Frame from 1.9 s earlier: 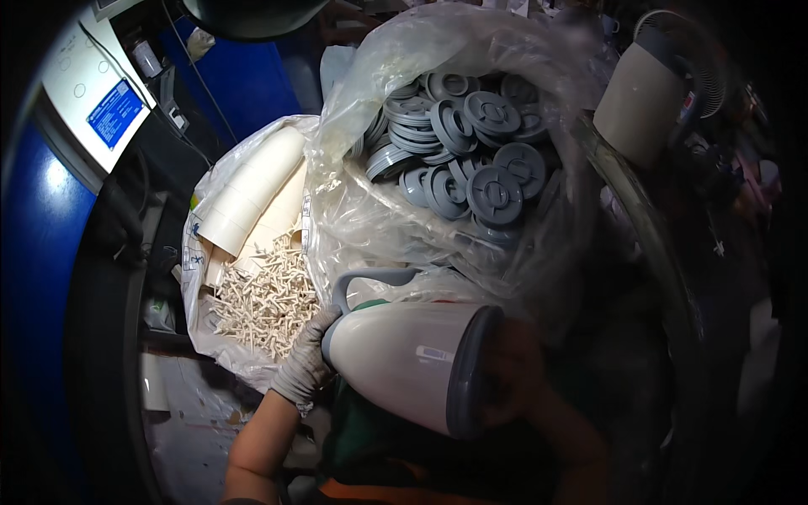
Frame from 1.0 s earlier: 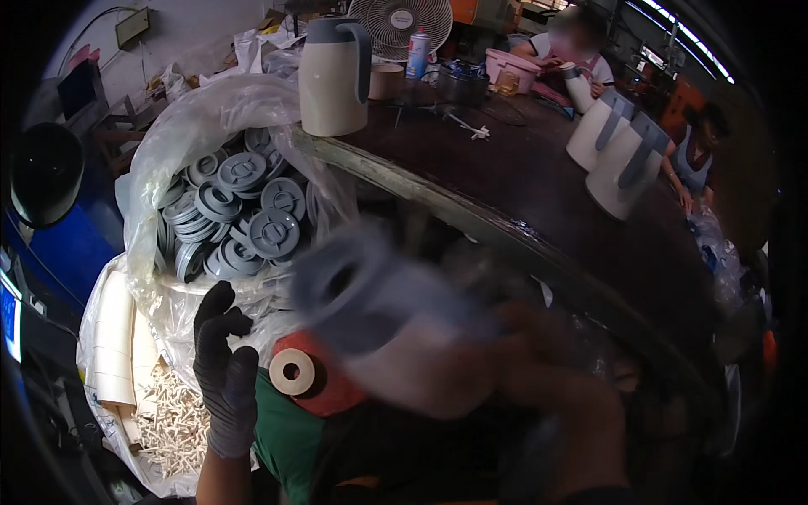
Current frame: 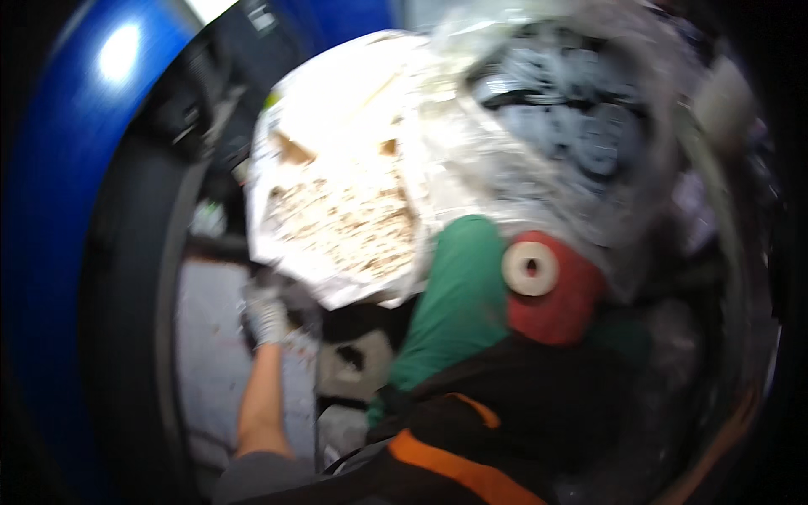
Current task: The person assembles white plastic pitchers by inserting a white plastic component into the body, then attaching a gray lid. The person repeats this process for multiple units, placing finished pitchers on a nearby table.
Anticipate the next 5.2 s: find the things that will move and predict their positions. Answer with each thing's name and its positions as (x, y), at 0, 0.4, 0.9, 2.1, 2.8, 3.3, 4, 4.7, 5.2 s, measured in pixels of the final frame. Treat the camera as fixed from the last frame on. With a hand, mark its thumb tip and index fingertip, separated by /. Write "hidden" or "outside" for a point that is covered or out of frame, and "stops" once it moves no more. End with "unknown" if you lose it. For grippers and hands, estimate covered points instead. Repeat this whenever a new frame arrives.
white pitcher body: hidden (270, 296) (254, 309) (546, 296) (512, 401) (518, 391) (549, 386) (535, 401) (526, 404)
white plastic sprue: hidden hidden (238, 303) (557, 274) (539, 401) hidden hidden hidden hidden
left hand: (279, 298)/(261, 281) (308, 304)/(285, 291) (227, 309)/(223, 292) (544, 327)/(538, 320) (521, 392)/(522, 369) (515, 343)/(535, 331) (570, 332)/(574, 325) (565, 348)/(583, 332) (572, 335)/(587, 332)
right hand: (748, 390)/(755, 380) (696, 323)/(696, 312) (611, 311)/(607, 302) (559, 351)/(540, 350) (537, 405)/(548, 394) (562, 383)/(581, 357) (602, 420)/(625, 413) (605, 389)/(613, 329) (616, 382)/(626, 355)

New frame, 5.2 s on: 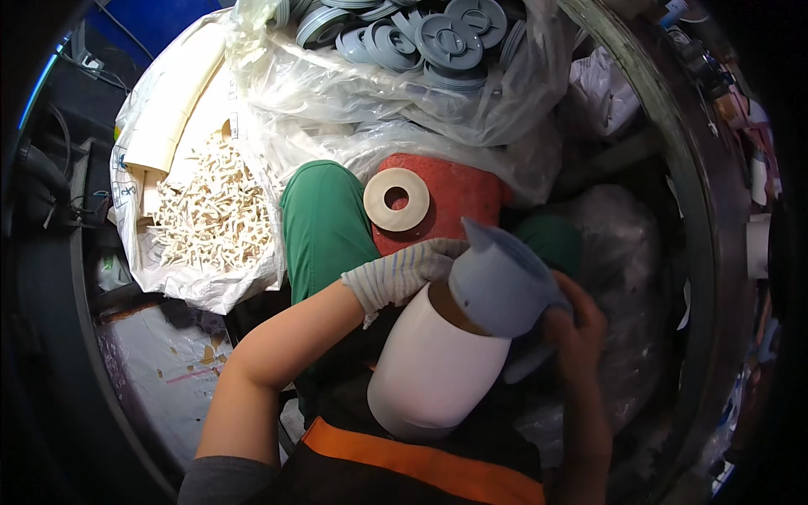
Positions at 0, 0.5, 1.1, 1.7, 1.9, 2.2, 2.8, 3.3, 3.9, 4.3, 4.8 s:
white pitcher body: (436, 364) (430, 363) (437, 370) (445, 379) (448, 381) (483, 347) (462, 227) (460, 229) (474, 227) (450, 227) (332, 188)
gray pitcher top with spout and handle: (501, 284) (473, 261) (472, 279) (487, 296) (500, 306) (549, 280) (537, 208) (531, 215) (531, 140) (399, 137) (234, 103)
cream-colored ring: (396, 198) (396, 198) (396, 198) (396, 198) (406, 197) (395, 146) (516, 140) (528, 156) (401, 168) hidden hidden
left hand: (467, 268)/(491, 257) (405, 207)/(466, 234) (461, 300)/(474, 264) (434, 238)/(446, 217) (423, 227)/(418, 169) (415, 168)/(389, 106) (520, 193)/(541, 106) (531, 198)/(561, 112) (413, 170)/(406, 139) (394, 176)/(393, 167) (217, 179)/(254, 176)
right hand: (550, 312)/(555, 273) (528, 273)/(517, 254) (514, 294)/(511, 266) (522, 303)/(520, 315) (533, 318)/(533, 327) (588, 301)/(583, 301) (504, 231)/(523, 197) (505, 236)/(522, 207) (551, 208)/(546, 220) (478, 165)/(474, 166) (442, 52)/(459, 38)

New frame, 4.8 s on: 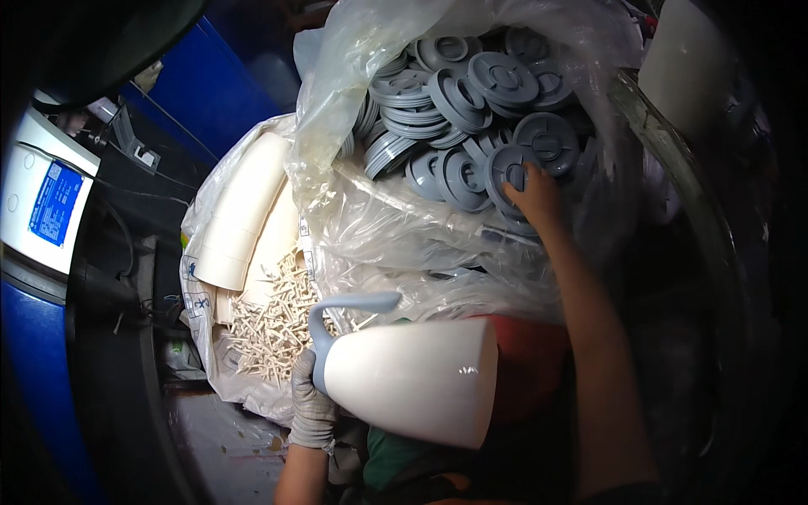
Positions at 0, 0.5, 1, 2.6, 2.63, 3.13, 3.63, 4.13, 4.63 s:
white pitcher body: (414, 381) (413, 367) (428, 405) hidden hidden hidden hidden hidden hidden
gray pitcher top with spout and handle: (323, 353) (335, 361) (357, 395) hidden hidden hidden hidden hidden hidden
round gray base cap: (515, 177) (505, 373) (528, 447) hidden hidden hidden hidden hidden hidden
white pitcher body: hidden hidden hidden hidden hidden hidden (207, 452) (272, 473) (302, 475)
white plastic sprue: hidden hidden hidden hidden hidden hidden (201, 452) (273, 482) (308, 488)
left hand: (302, 351)/(336, 341) (314, 346)/(346, 336) (329, 360)/(369, 356) (490, 426)/(500, 410) (491, 426)/(502, 410) (368, 374)/(374, 365) (244, 436)/(221, 427) (254, 460)/(263, 462) (299, 478)/(294, 455)
right hand: (511, 182)/(527, 161) (501, 405)/(518, 341) (509, 473)/(540, 418) unknown

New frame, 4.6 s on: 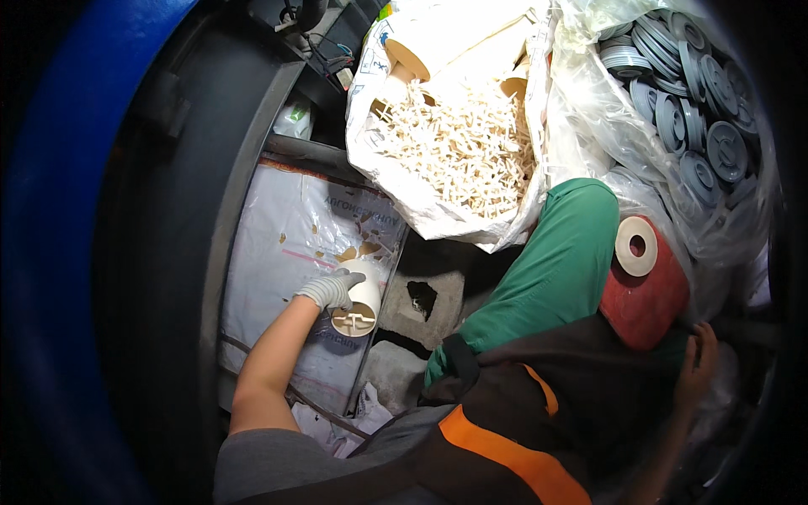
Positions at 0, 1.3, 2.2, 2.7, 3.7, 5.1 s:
white pitcher body: (356, 303) (595, 387) (605, 377) (594, 368) (598, 375) (607, 378)
white plastic sprue: (353, 321) (629, 341) hidden hidden hidden hidden
gray pitcher top with spout and handle: hidden hidden hidden hidden (652, 460) (662, 324)
left hand: (352, 304)/(362, 277) (614, 367)/(646, 332) (513, 136)/(512, 93) (631, 318)/(634, 315) (648, 334)/(648, 331) (662, 262)/(660, 301)
right hand: (696, 340)/(699, 327) (604, 407)/(634, 346) (606, 406)/(644, 380) (617, 440)/(621, 438) (645, 477)/(651, 471) (684, 361)/(679, 343)

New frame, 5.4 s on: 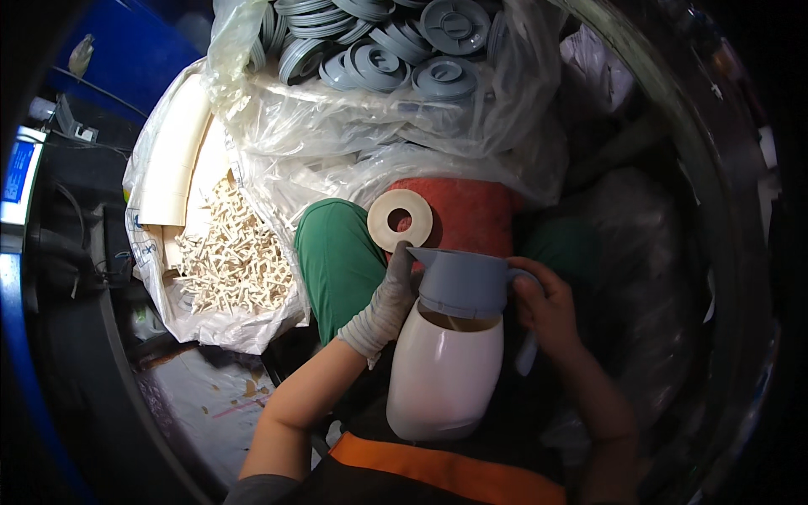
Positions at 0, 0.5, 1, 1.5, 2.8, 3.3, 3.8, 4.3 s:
cream-colored ring: (400, 221) (400, 221) (400, 221) (392, 209) (612, 122) (412, 116) (414, 230) (414, 230)
white pitcher body: (443, 374) (442, 386) (443, 402) (512, 247) (478, 239) (484, 252) (482, 324) (417, 263)
gray pitcher top with spout and handle: (463, 282) (447, 296) (453, 313) (602, 190) (461, 187) (518, 167) (466, 220) (347, 218)
left hand: (402, 240)/(459, 258) (428, 313)/(452, 280) (435, 334)/(454, 295) (420, 220)/(401, 177) (617, 176)/(642, 68) (438, 120)/(422, 80) (427, 196)/(438, 177) (344, 204)/(350, 195)
right hand: (518, 281)/(507, 265) (492, 294)/(489, 274) (503, 305)/(507, 326) (648, 247)/(627, 243) (521, 257)/(542, 225) (562, 230)/(557, 226) (536, 241)/(535, 250) (419, 186)/(415, 181)

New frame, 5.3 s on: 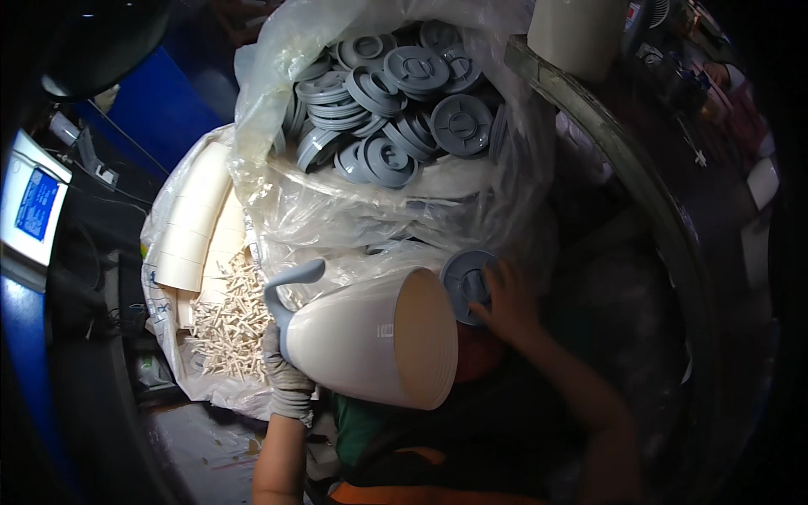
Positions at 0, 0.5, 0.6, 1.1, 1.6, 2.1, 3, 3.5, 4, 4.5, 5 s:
cream-colored ring: (421, 334) (421, 334) (421, 334) (421, 334) (421, 334) (421, 334) (409, 315) (417, 315) (417, 315) (417, 315) hidden
white pitcher body: (372, 341) (368, 343) (377, 355) (386, 387) (424, 442) (755, 346) hidden hidden hidden hidden hidden
gray pitcher top with spout and handle: (284, 326) (279, 343) (297, 348) (307, 361) (335, 410) hidden hidden hidden hidden hidden hidden
round gray base cap: (471, 287) (488, 299) (468, 354) (484, 415) (504, 455) hidden hidden hidden hidden hidden hidden
white pitcher body: hidden hidden hidden hidden hidden hidden hidden (204, 418) (235, 413) (302, 453) (440, 378)
left hand: (269, 326)/(301, 313) (263, 347)/(287, 334) (277, 345)/(306, 331) (284, 357)/(316, 344) (320, 418)/(338, 393) (413, 364)/(427, 347) (383, 349)/(386, 334) (207, 441)/(184, 450) (242, 428)/(223, 412) (251, 440)/(255, 404) (336, 389)/(357, 388)
right hand: (475, 299)/(494, 271) (488, 299)/(487, 269) (474, 370)/(482, 312) (472, 436)/(482, 389) (523, 359)/(501, 360) unknown

